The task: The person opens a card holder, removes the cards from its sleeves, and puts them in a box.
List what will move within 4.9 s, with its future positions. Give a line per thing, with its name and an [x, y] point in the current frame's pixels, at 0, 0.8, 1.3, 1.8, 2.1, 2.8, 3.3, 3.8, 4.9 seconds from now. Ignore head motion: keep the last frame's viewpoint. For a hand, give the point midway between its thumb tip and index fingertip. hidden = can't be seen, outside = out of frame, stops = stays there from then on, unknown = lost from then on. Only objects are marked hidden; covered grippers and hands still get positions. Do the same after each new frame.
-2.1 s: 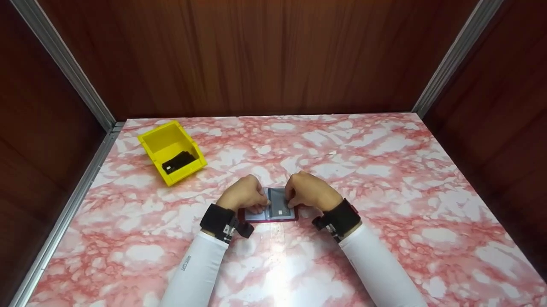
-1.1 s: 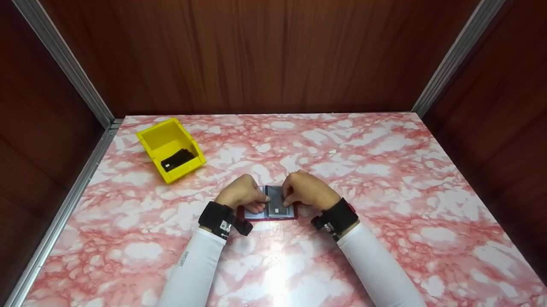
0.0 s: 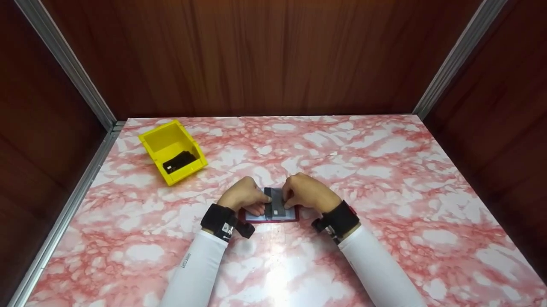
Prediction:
black card with chip: [274, 202] [272, 202] [272, 203] [270, 202] [270, 202] [265, 201] [263, 200] [253, 196] [186, 161]
left hand: [272, 200] [271, 199] [270, 198] [268, 197] [268, 197] [265, 196] [262, 195] [253, 190] [189, 157]

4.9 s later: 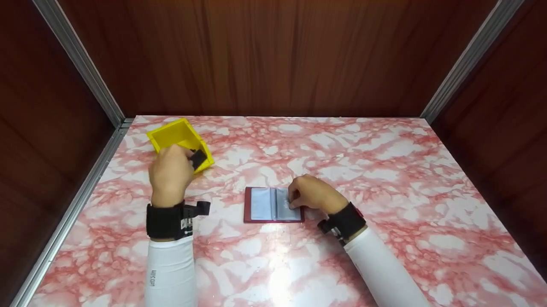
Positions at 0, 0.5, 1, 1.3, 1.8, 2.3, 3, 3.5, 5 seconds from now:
black card with chip: [196, 159] [186, 146] [191, 151] [194, 153] [197, 155] [190, 158] [190, 158] [190, 158] hidden
left hand: [197, 155] [184, 144] [189, 148] [190, 149] [192, 153] [191, 147] [270, 182] [265, 195] [265, 200]

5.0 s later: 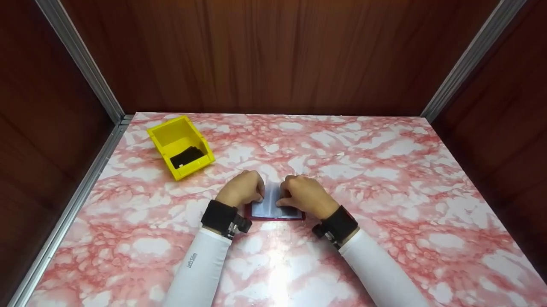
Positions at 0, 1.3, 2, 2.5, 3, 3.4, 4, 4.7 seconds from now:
left hand: [266, 198] [259, 194] [253, 186] [262, 190] [276, 201] stops
right hand: [285, 199] [283, 183] [273, 201] [286, 198] [302, 199] stops

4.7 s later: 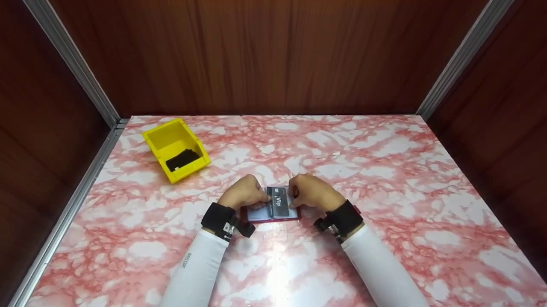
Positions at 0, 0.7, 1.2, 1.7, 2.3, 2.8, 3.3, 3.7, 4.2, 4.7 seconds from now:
black VIP card: [279, 202] [279, 202] [276, 201] [276, 201] [273, 201] [272, 201] [270, 201] [267, 200] [265, 199] [262, 199]

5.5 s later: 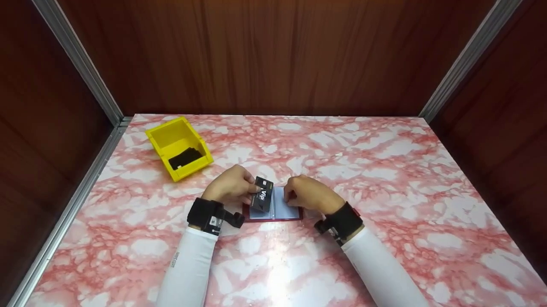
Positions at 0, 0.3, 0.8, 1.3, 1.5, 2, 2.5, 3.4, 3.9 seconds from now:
black VIP card: [262, 194] [256, 191] [241, 175] [212, 149] [192, 147] [187, 149] [188, 153] [193, 155] [195, 154]
left hand: [261, 188] [257, 183] [242, 164] [209, 137] [191, 134] [185, 140] [187, 145] [191, 150] [193, 153]

